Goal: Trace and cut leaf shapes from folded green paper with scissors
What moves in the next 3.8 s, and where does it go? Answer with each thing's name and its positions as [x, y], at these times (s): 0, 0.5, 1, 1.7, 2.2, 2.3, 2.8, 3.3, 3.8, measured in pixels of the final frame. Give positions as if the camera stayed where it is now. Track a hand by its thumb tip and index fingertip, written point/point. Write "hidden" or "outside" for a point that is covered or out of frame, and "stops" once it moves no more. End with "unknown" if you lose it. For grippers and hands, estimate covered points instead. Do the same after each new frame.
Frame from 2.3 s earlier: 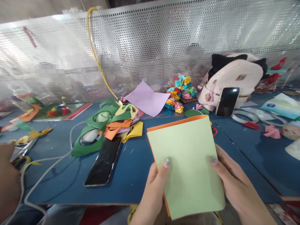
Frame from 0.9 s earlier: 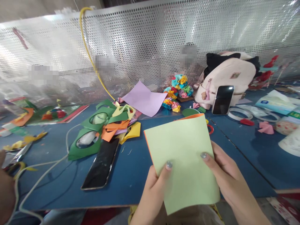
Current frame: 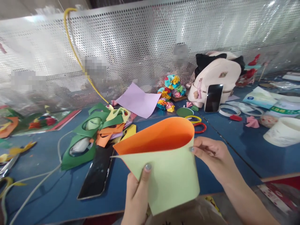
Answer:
light green paper layered with orange paper: [164, 167] [153, 150] [147, 145] [165, 165] [173, 166] [177, 167] [182, 174] [176, 171] [170, 159]
left hand: [149, 162]/[149, 160] [144, 151]/[145, 153] [136, 145]/[134, 144] [152, 155]/[151, 154] [159, 160]/[157, 162] [160, 161]/[159, 163] [167, 166]/[165, 166] [164, 162]/[162, 166] [161, 165]/[168, 147]
right hand: [187, 149]/[190, 154] [183, 148]/[186, 157] [184, 147]/[185, 156] [183, 143]/[187, 154] [192, 135]/[194, 145] [193, 134]/[193, 142] [198, 131]/[192, 134] [189, 137]/[182, 123] [168, 133]/[172, 132]

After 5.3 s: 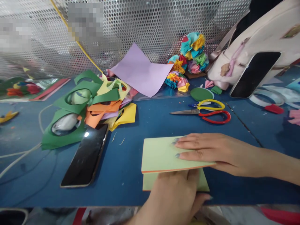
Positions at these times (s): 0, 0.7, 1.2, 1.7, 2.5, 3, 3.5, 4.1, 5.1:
light green paper layered with orange paper: [172, 157] [173, 164] [174, 166] [174, 165] [173, 165] stops
left hand: [209, 192]/[194, 162] [201, 223]/[204, 204] outside/[203, 216] [167, 211]/[176, 199] [158, 190]/[168, 185] [155, 188]/[165, 183] outside/[200, 219] [181, 223]/[194, 204] [184, 219]/[197, 199]
right hand: [201, 160]/[178, 157] [200, 181]/[176, 177] [200, 183]/[177, 182] [199, 180]/[176, 180] [203, 191]/[179, 177] [202, 192]/[182, 177] [202, 180]/[184, 175] [200, 179]/[181, 177] [203, 195]/[182, 177]

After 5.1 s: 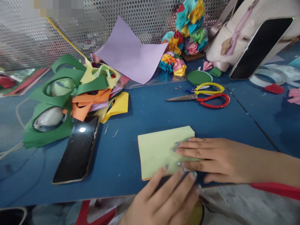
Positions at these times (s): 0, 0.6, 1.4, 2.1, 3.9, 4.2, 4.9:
light green paper layered with orange paper: [169, 152] [169, 151] [170, 146] [170, 149] [171, 143] [170, 139] [170, 137]
left hand: [182, 203]/[194, 184] [180, 188]/[188, 168] [181, 191]/[189, 171] [178, 190]/[187, 168] unknown
right hand: [200, 179]/[179, 164] [199, 177]/[178, 144] [190, 179]/[164, 137] [159, 158]/[137, 132] unknown

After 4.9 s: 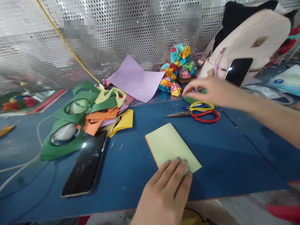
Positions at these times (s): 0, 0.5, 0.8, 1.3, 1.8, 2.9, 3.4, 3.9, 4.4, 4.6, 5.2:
white and blue drawing compass: [190, 107] [184, 104] [184, 99] [182, 132] [179, 138] [172, 135] [171, 132] [172, 136] [171, 136] [170, 133] [168, 134]
left hand: [187, 188]/[192, 176] [185, 195]/[190, 176] [187, 194]/[193, 176] [213, 194]/[197, 163] [208, 194]/[198, 161] [197, 183]/[198, 166] stops

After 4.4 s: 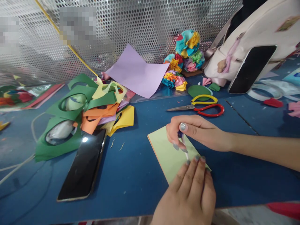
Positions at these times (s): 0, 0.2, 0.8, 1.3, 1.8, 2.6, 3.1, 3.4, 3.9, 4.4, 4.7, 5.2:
white and blue drawing compass: [182, 141] [181, 137] [178, 138] [176, 138] [175, 132] [184, 134] [198, 141] [194, 140] [190, 139] stops
right hand: [179, 125]/[180, 146] [184, 124]/[179, 143] [183, 133]/[174, 149] [175, 146]/[167, 147] [170, 132]/[175, 131] [181, 132]/[190, 131] [184, 137]/[194, 138] [181, 136]/[184, 136] [184, 139]/[184, 140] [183, 139]/[183, 141] [183, 139]/[185, 141] [188, 134]/[176, 139]

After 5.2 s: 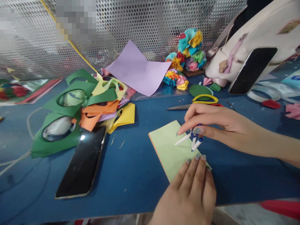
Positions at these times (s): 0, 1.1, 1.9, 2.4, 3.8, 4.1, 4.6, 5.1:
white and blue drawing compass: [193, 136] [194, 138] [193, 138] [194, 137] [190, 145] [188, 152] [189, 147] [177, 132]
right hand: [192, 131]/[180, 136] [195, 135]/[202, 132] [194, 134]/[200, 131] [194, 133]/[200, 130] [192, 145]/[203, 145] [188, 151]/[203, 150] [189, 146]/[204, 147] [180, 129]/[180, 127]

